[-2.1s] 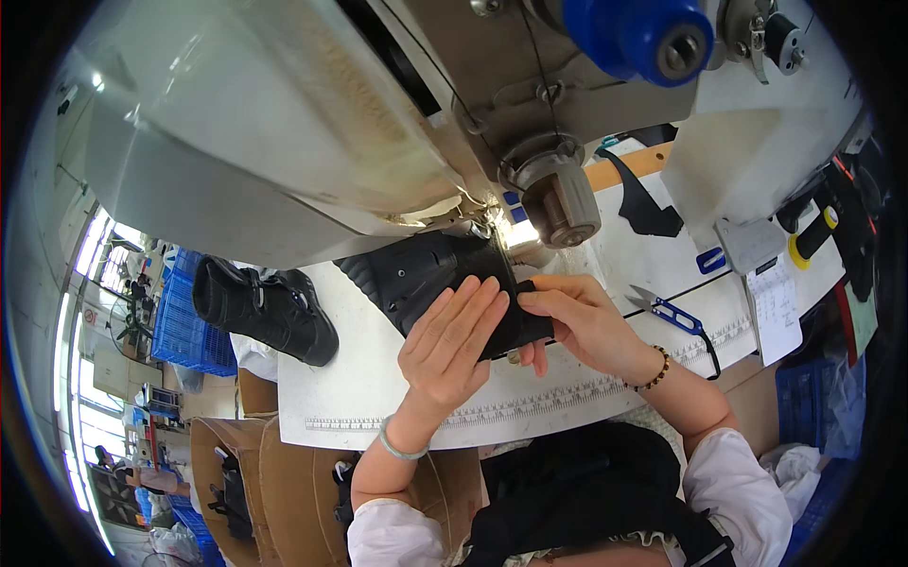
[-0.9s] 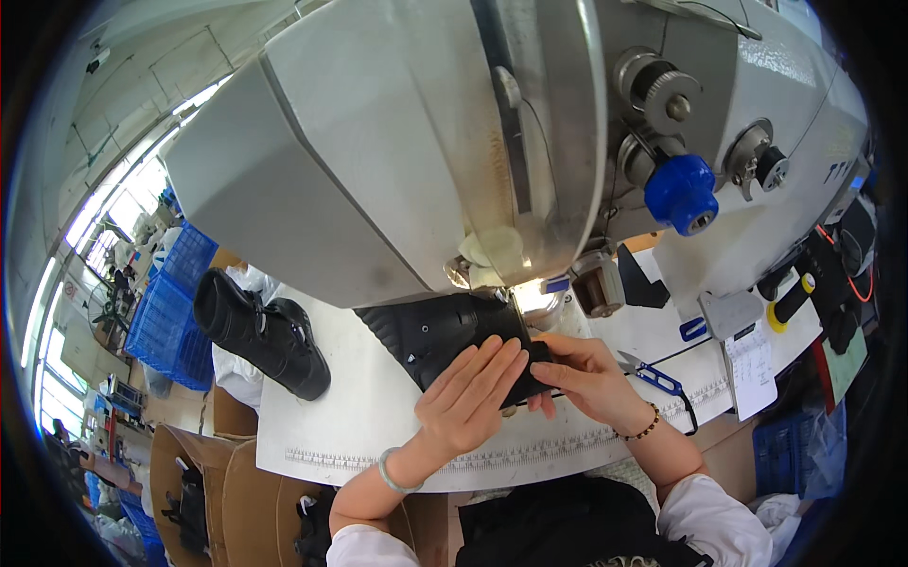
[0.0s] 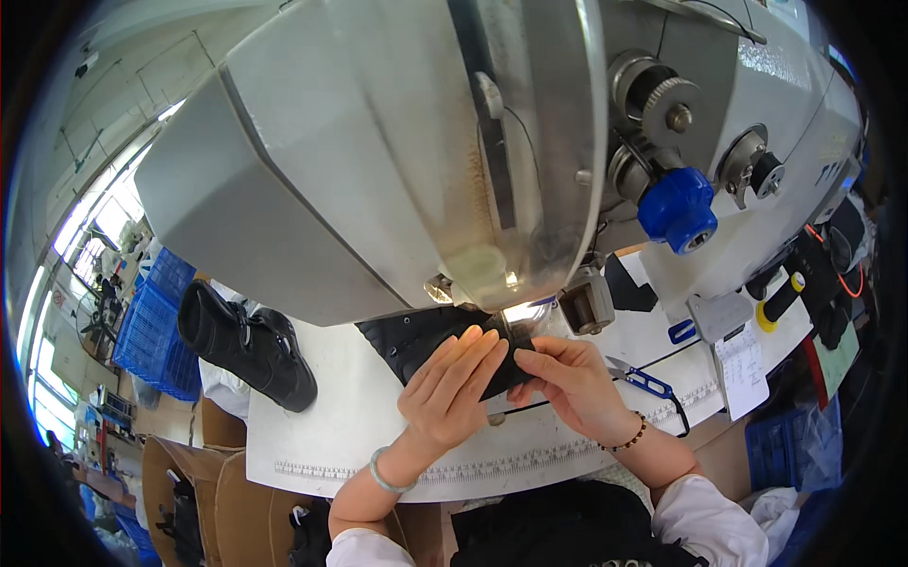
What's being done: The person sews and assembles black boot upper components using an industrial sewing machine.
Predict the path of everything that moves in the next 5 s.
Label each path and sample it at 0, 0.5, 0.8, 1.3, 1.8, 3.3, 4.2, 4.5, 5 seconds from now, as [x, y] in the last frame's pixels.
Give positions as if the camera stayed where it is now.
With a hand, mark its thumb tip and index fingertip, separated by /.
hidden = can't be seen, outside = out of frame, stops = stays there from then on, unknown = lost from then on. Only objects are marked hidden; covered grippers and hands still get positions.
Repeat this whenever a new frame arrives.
black boot upper: [433, 335] [430, 331] [431, 331] [430, 327] [432, 331] [417, 322] [425, 324] [419, 323] [407, 325]
left hand: [468, 379]/[496, 344] [484, 379]/[496, 357] [483, 380]/[495, 358] [480, 376]/[495, 359] [473, 372]/[490, 364] [481, 354]/[480, 335] [467, 358]/[478, 352] [473, 352]/[473, 354] [472, 336]/[473, 339]
right hand: [530, 357]/[511, 363] [534, 351]/[511, 353] [533, 352]/[513, 355] [530, 354]/[505, 346] [530, 355]/[514, 351] [519, 349]/[515, 340] [528, 357]/[521, 344] [526, 357]/[521, 346] [536, 350]/[536, 334]

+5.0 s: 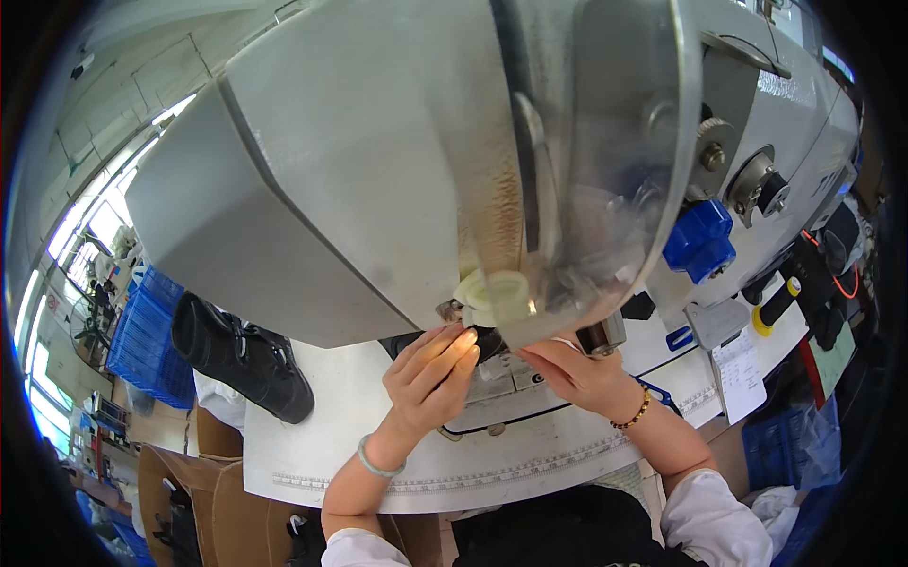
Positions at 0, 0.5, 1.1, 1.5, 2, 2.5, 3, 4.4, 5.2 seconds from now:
black boot upper: [406, 340] [395, 342] [389, 352] [375, 365] [393, 398] [396, 397] [398, 415] [410, 419] [420, 429]
left hand: [472, 351]/[473, 354] [466, 348]/[467, 346] [473, 349]/[477, 344] [480, 360]/[480, 350] [455, 352]/[432, 318] [468, 380]/[463, 327] [485, 375]/[468, 332] [477, 369]/[458, 325] [490, 365]/[463, 329]
right hand: [535, 363]/[536, 348] [537, 356]/[528, 336] [542, 351]/[538, 324] [532, 352]/[532, 336] [481, 375]/[482, 386] [479, 366]/[489, 390] [491, 360]/[482, 377] [506, 413]/[487, 397] [507, 395]/[489, 390]

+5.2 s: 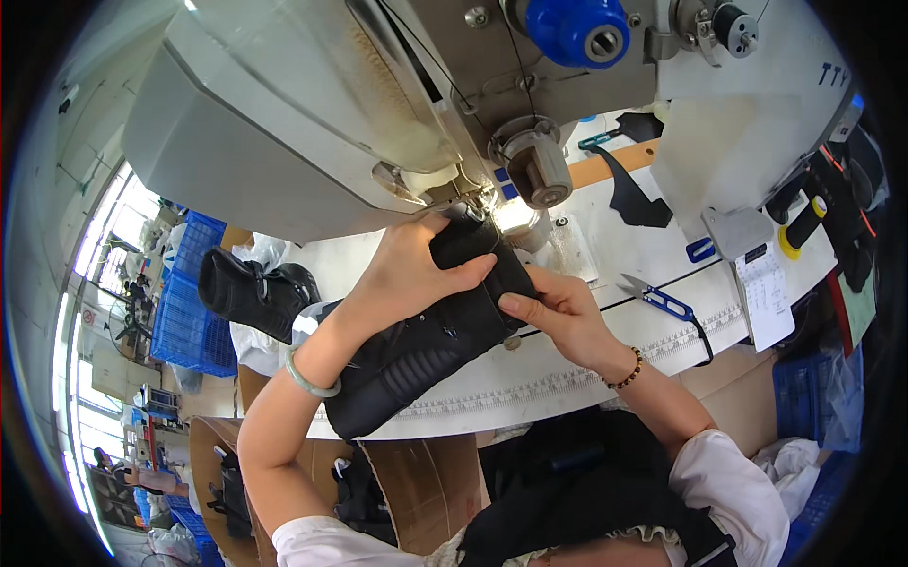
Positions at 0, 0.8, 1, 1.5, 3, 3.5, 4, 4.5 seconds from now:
left hand: [489, 265]/[464, 233] [498, 267]/[471, 241] [493, 268]/[469, 247] [488, 279]/[498, 262] [464, 253]/[460, 263] [476, 243]/[461, 249] [475, 270]/[472, 244] [470, 272]/[468, 237]
right hand: [509, 297]/[493, 294] [501, 290]/[489, 291] [501, 292]/[500, 304] [498, 303]/[505, 314] [498, 278]/[498, 297] [499, 277]/[509, 308] [533, 291]/[508, 272] [533, 293]/[507, 281]

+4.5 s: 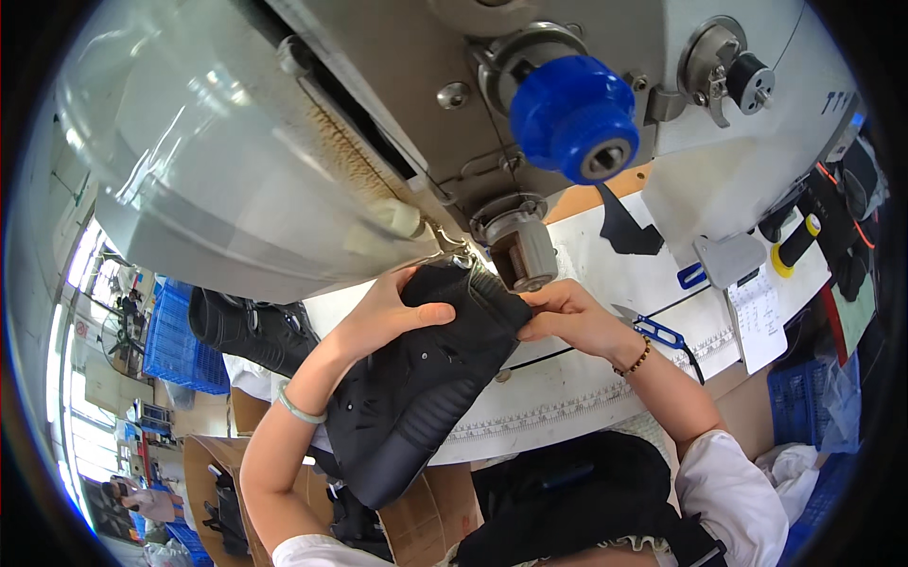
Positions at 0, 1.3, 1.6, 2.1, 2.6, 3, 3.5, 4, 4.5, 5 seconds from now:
black boot upper: [418, 380] [423, 387] [458, 405] [471, 402] [493, 402] [504, 407] [483, 421] [465, 418] stops
left hand: [457, 314]/[456, 274] [465, 301]/[462, 286] [468, 298]/[479, 306] [472, 301]/[485, 305] [456, 323]/[466, 298] [458, 333]/[458, 310] [444, 306]/[466, 286] [428, 306]/[437, 283] [441, 281]/[451, 268] [439, 305]/[445, 278]
right hand: [522, 331]/[496, 320] [514, 316]/[495, 315] [528, 297]/[515, 301] [536, 286]/[526, 295] [544, 274]/[537, 277] [562, 262]/[565, 255] [488, 342]/[468, 332] [483, 317]/[443, 277] [484, 313]/[459, 292] [462, 298]/[411, 274]

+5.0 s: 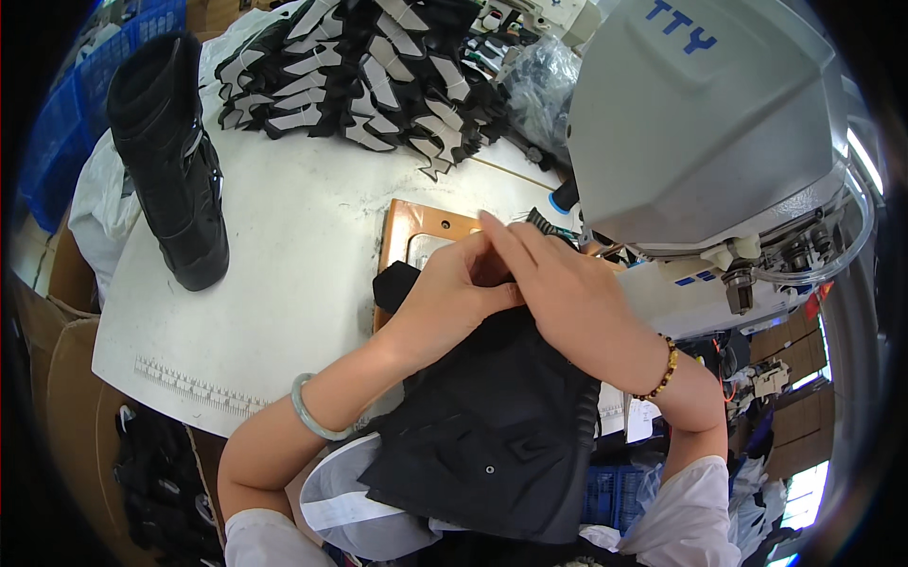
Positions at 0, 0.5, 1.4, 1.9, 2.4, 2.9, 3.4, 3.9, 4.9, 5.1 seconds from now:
black boot upper: [490, 418] [492, 422] [518, 425] [513, 423] [501, 409] [500, 405] [500, 404] [534, 388] stops
left hand: [532, 284]/[524, 260] [550, 318]/[524, 305] [542, 328]/[534, 267] [539, 335]/[546, 272] [536, 317]/[502, 287] [524, 306]/[498, 267] [494, 263]/[471, 254] [496, 553]/[553, 489] [481, 538]/[503, 532] [488, 537]/[509, 528]
right hand: [536, 289]/[506, 236] [574, 288]/[552, 236] [589, 277]/[597, 288] [580, 275]/[566, 259] [572, 280]/[569, 262] [625, 323]/[629, 314] [578, 321]/[568, 309] [572, 336]/[564, 319] [572, 338]/[549, 323] [566, 336]/[539, 323]

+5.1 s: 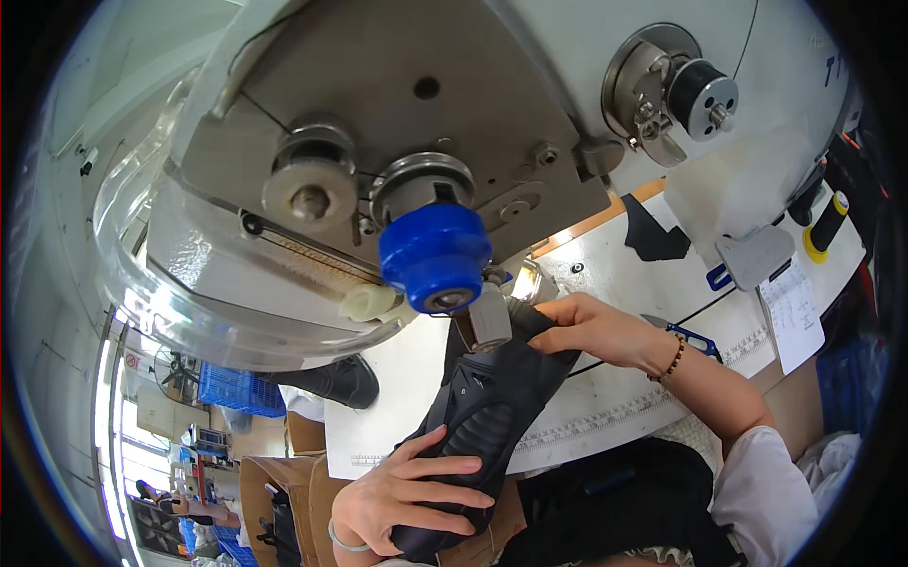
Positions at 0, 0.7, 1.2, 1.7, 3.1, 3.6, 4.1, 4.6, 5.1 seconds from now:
black boot upper: [482, 414] [488, 422] [478, 433] [515, 430] [505, 425] [494, 428] [479, 425] [468, 424] [458, 425]
left hand: [433, 525]/[468, 527] [439, 342]/[445, 328] [477, 330]/[479, 328] [486, 323]/[495, 321] [477, 311]/[486, 320] [468, 303]/[484, 309] [469, 305]/[482, 298] [469, 308]/[472, 300] [469, 318]/[478, 300]
right hand: [534, 349]/[511, 346] [546, 330]/[526, 328] [538, 329]/[522, 328] [548, 304]/[538, 308] [548, 293]/[539, 261] [548, 296]/[541, 258] [546, 304]/[538, 271] [550, 308]/[540, 277] [542, 294]/[550, 274]

